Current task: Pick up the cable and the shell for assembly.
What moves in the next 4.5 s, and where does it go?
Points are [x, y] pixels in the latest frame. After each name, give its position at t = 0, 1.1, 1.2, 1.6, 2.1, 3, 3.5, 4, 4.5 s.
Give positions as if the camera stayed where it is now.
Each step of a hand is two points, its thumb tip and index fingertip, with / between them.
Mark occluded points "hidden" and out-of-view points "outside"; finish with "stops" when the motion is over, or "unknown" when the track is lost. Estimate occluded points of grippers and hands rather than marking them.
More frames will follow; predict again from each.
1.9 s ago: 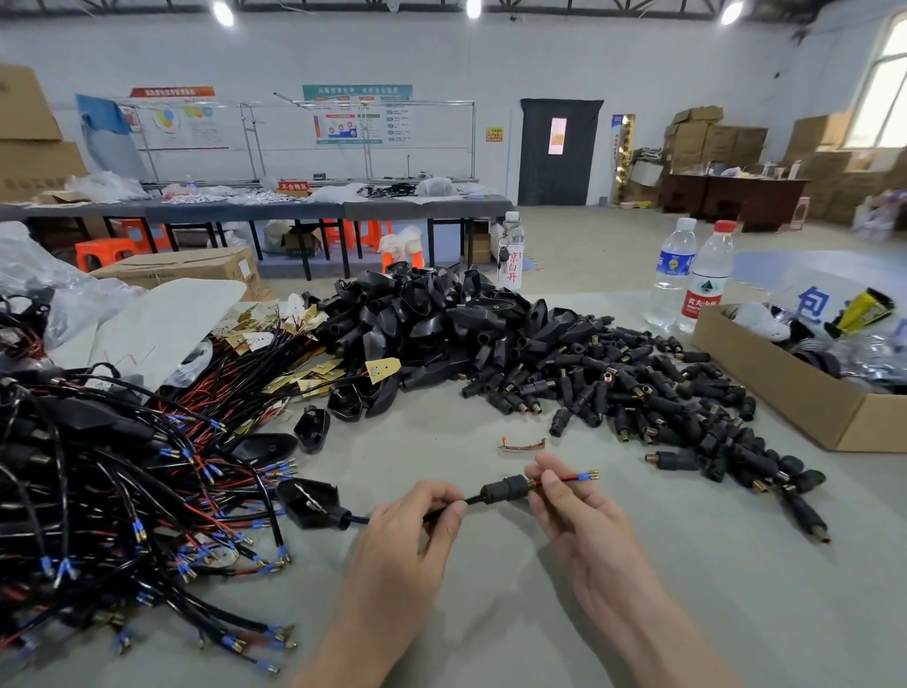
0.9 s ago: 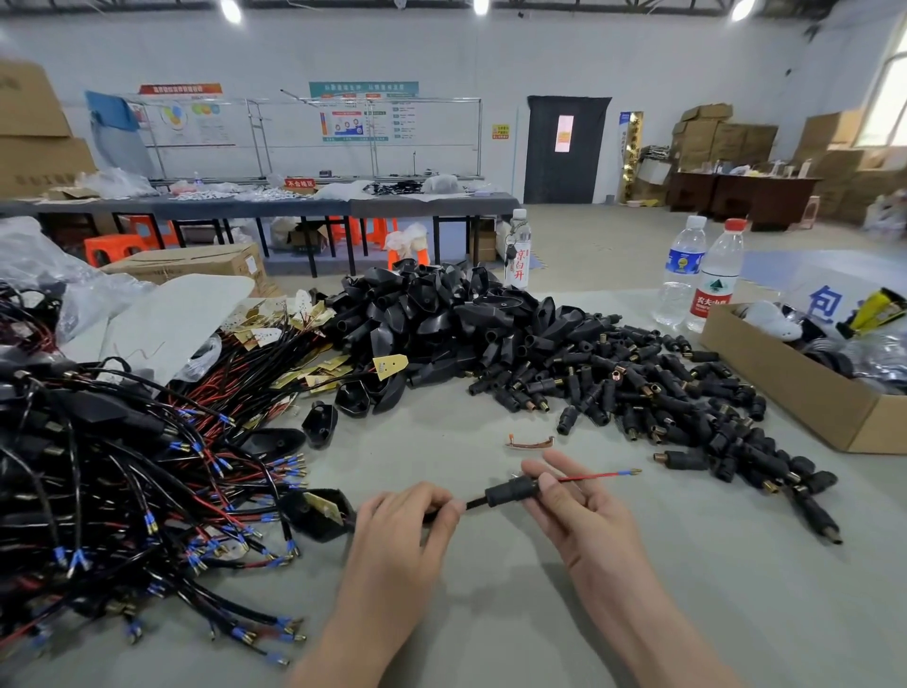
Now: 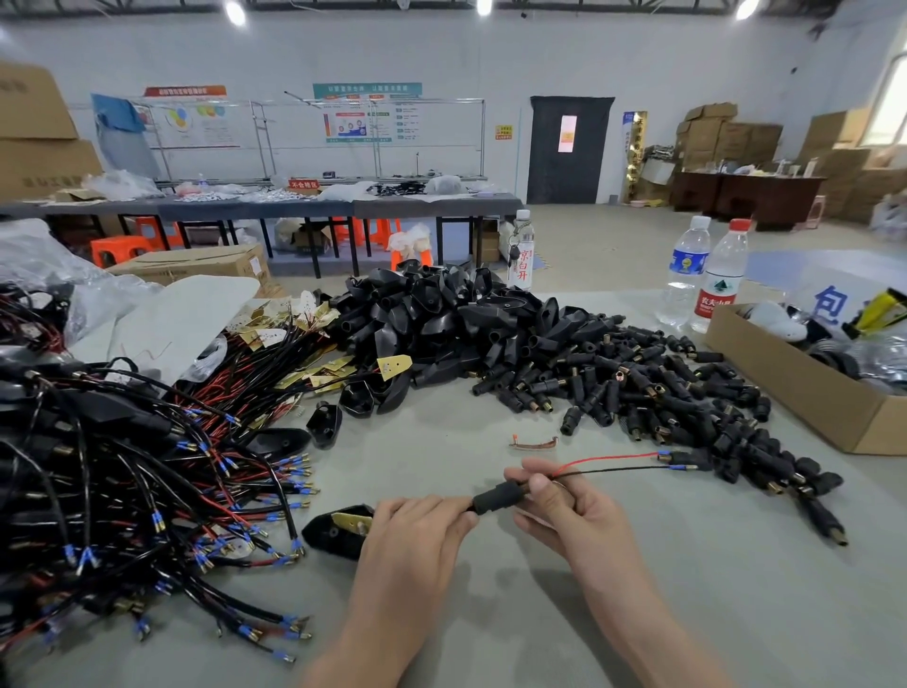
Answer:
black lamp assembly with stem and cable: [496, 498] [477, 500] [475, 502] [477, 507] [489, 504] [484, 504] stops
left hand: [470, 508]/[479, 515] [449, 506]/[453, 509] [441, 513]/[447, 507] [450, 505]/[460, 490] [460, 523]/[462, 494] [464, 522]/[468, 494] [471, 525]/[474, 498] stops
right hand: [534, 477]/[521, 463] [559, 465]/[543, 468] [565, 464]/[547, 466] [568, 463]/[553, 461] [523, 489]/[510, 488] [546, 474]/[527, 485] [515, 500]/[509, 489] [515, 506]/[507, 493] [512, 508]/[503, 499]

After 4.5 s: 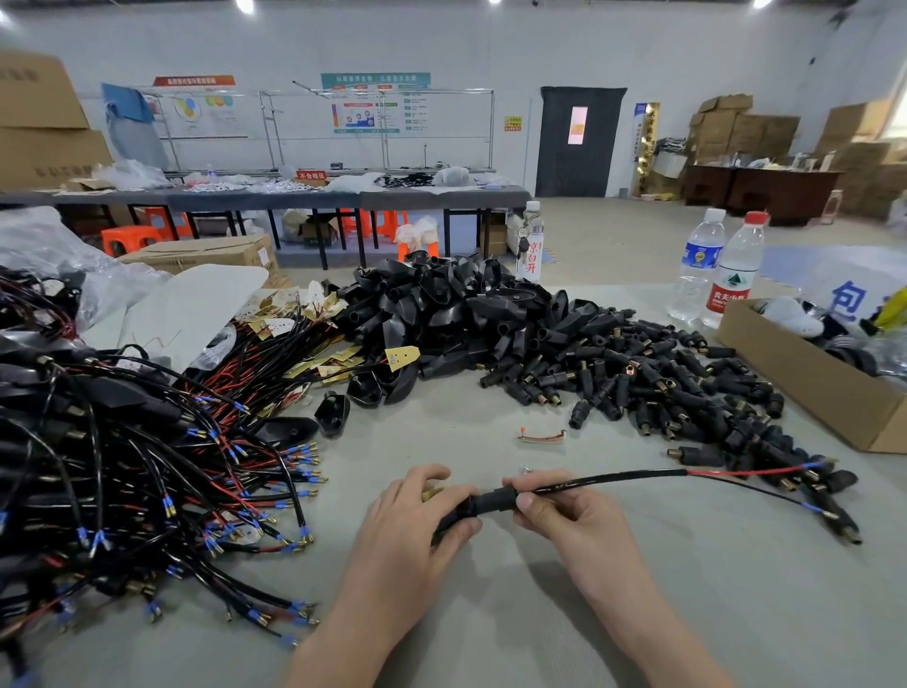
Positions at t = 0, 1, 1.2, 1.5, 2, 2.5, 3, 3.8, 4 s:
black lamp assembly with stem and cable: [492, 501] [486, 509] [485, 509] [497, 490] [505, 482] [492, 483] [436, 467] [498, 474] [512, 474]
left hand: [475, 517]/[480, 493] [492, 524]/[482, 482] [477, 526]/[448, 446] [459, 488]/[424, 433] [452, 476]/[448, 457] [480, 477]/[474, 458] [435, 462]/[432, 451] [471, 472]/[473, 466] [453, 463]/[463, 465]
right hand: [520, 500]/[512, 490] [507, 506]/[511, 497] [511, 502]/[514, 494] [534, 488]/[533, 476] [538, 483]/[540, 472] [512, 489]/[508, 478] [562, 456]/[550, 459] [549, 469]/[537, 473] [563, 462]/[551, 465]

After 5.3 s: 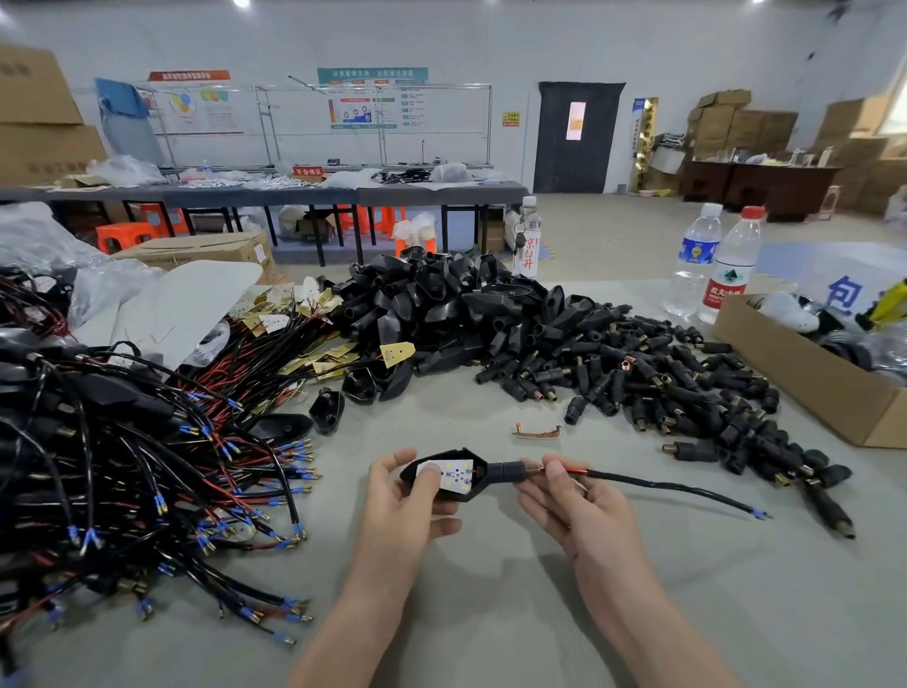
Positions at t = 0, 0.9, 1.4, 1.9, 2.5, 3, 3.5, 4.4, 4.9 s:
black lamp assembly with stem and cable: [502, 472] [335, 435] outside hidden hidden hidden hidden hidden hidden
black and red cable with LED board: hidden hidden hidden hidden [274, 341] [281, 241] [245, 288] [410, 438] [418, 436]
black plastic lamp shell: [327, 410] [327, 410] [327, 410] [327, 410] [327, 410] [327, 410] [330, 420] [530, 458] [519, 474]
left hand: [427, 468]/[420, 455] [367, 428]/[390, 452] [5, 272]/outside [237, 326]/[221, 305] [278, 352]/[268, 356] [284, 226]/[302, 225] [252, 282]/[263, 275] [416, 442]/[418, 428] [417, 437]/[418, 425]
right hand: [548, 463]/[534, 462] [381, 450]/[365, 449] [85, 445]/[74, 418] [370, 411]/[360, 397] [456, 390]/[447, 381] [385, 412]/[375, 399] [333, 418]/[342, 407] [526, 469]/[535, 428] [523, 481]/[528, 440]

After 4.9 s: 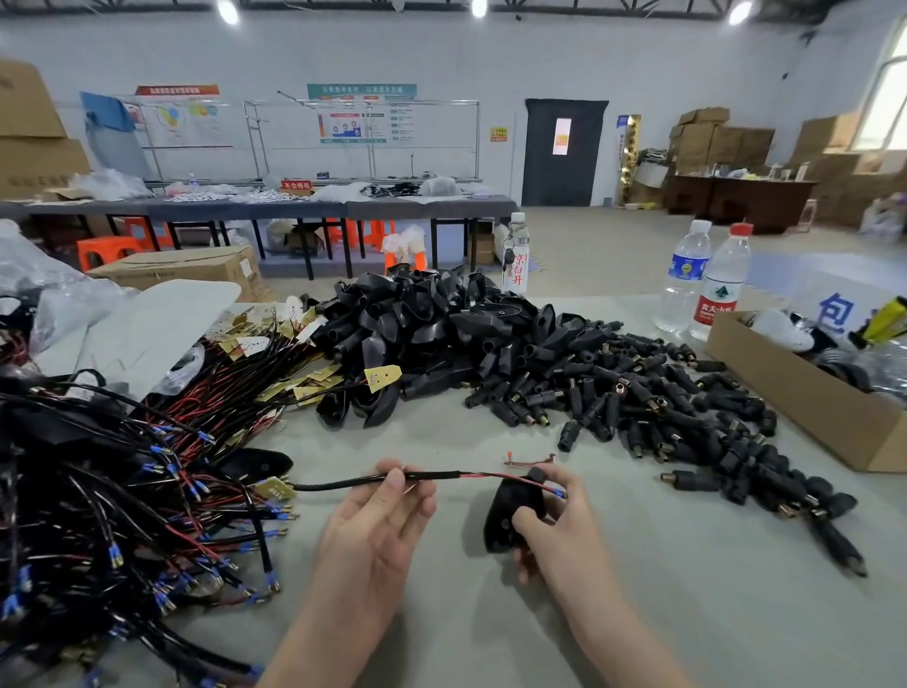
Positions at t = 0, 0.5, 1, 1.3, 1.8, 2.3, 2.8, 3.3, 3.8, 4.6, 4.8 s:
black and red cable with LED board: [404, 477] [398, 477] [395, 474] [397, 473] [382, 484] [395, 487] [422, 488] [468, 478] [494, 473] [531, 491] [533, 490]
black plastic lamp shell: [513, 512] [522, 496] [515, 496] [510, 491] [501, 479] [448, 510] [441, 502] [414, 488] [414, 487] [448, 499] [442, 500]
left hand: [403, 478]/[403, 464] [387, 479]/[387, 466] [385, 480]/[385, 464] [389, 480]/[390, 463] [401, 489]/[402, 471] [430, 498]/[431, 481] [437, 499]/[429, 470] [405, 477]/[421, 469] [405, 480]/[415, 480] [424, 482]/[433, 474] [395, 469]/[428, 475]
right hand: [517, 520]/[523, 474] [525, 495]/[545, 470] [521, 486]/[543, 466] [527, 482]/[540, 465] [535, 471]/[528, 465] [497, 485]/[474, 486] [495, 489]/[470, 485] [534, 474]/[514, 480] [564, 469]/[549, 466] [502, 491]/[496, 482] [504, 491]/[501, 482]

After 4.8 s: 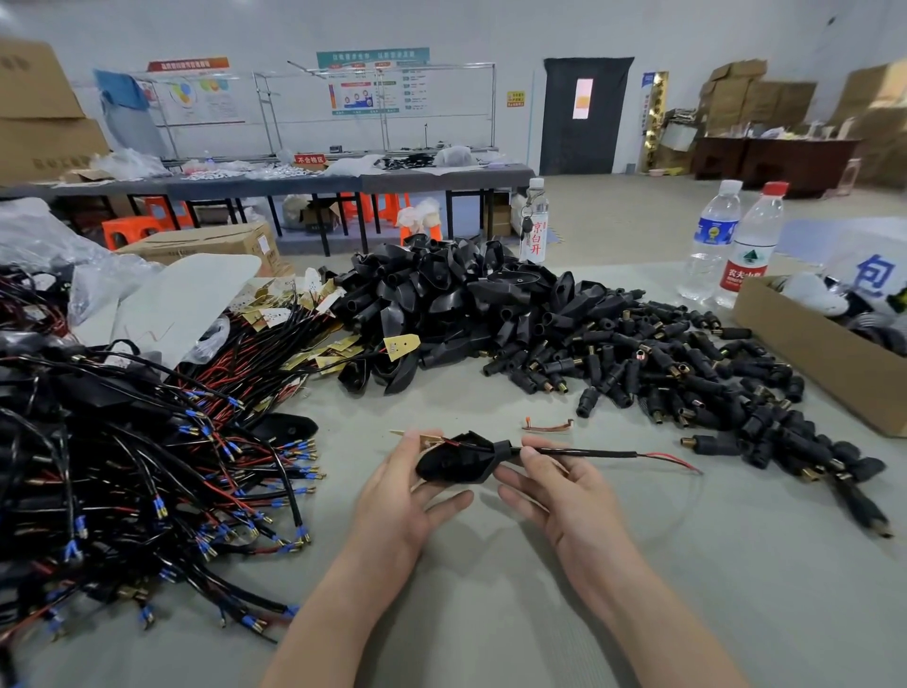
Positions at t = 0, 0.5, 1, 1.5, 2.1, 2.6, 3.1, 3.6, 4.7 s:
black and red cable with LED board: [550, 451] [556, 454] [561, 454] [559, 453] [561, 456] [563, 458] [559, 459] [563, 459] [478, 454]
black plastic lamp shell: [461, 460] [462, 463] [459, 461] [457, 462] [456, 464] [451, 466] [448, 468] [453, 466] [355, 464]
left hand: [415, 430]/[447, 436] [434, 457]/[458, 446] [426, 451]/[443, 440] [436, 456]/[441, 440] [439, 455]/[446, 448] [435, 455]/[440, 448] [434, 458]/[434, 435] [438, 453]/[442, 437] [337, 445]/[331, 425]
right hand: [522, 451]/[518, 443] [515, 455]/[512, 446] [519, 456]/[520, 446] [518, 455]/[514, 444] [515, 460]/[506, 448] [506, 462]/[502, 450] [496, 468]/[495, 453] [505, 464]/[486, 452] [559, 438]/[551, 427]

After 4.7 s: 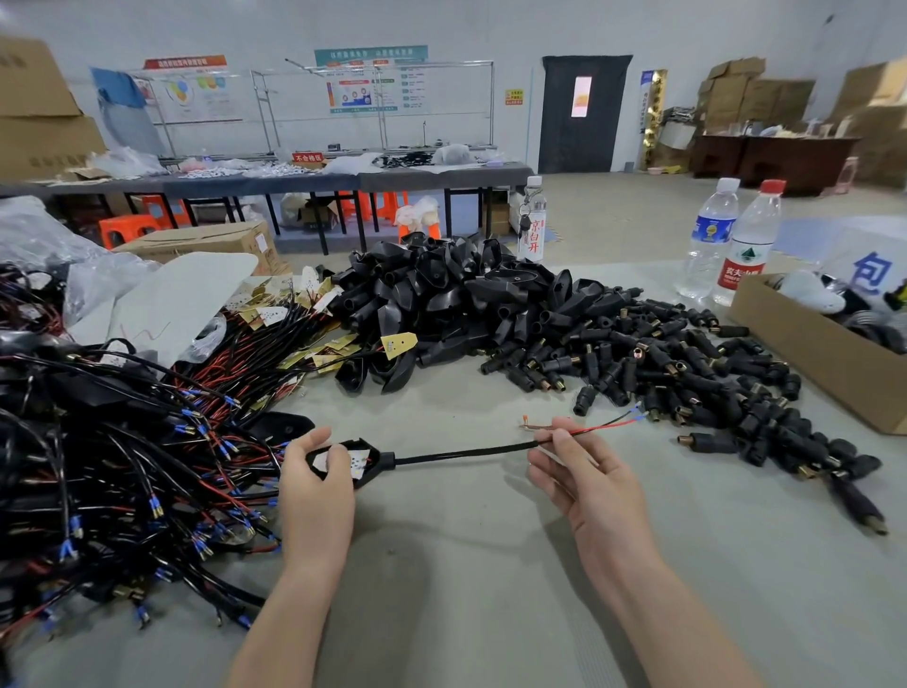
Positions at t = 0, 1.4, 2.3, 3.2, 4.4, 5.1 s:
black and red cable with LED board: [475, 452] [430, 509] [428, 509] [441, 512] stops
black plastic lamp shell: [351, 462] [323, 485] stops
black rubber stem with threaded tip: [711, 443] hidden [597, 445] [584, 443] stops
left hand: [333, 444]/[328, 423] [477, 474]/[460, 497] [475, 479]/[466, 486] [501, 488]/[468, 497] [491, 475]/[490, 478] [482, 474]/[487, 476]
right hand: [556, 436]/[548, 425] [669, 462]/[685, 421] [618, 427]/[602, 421] [602, 431]/[569, 437] stops

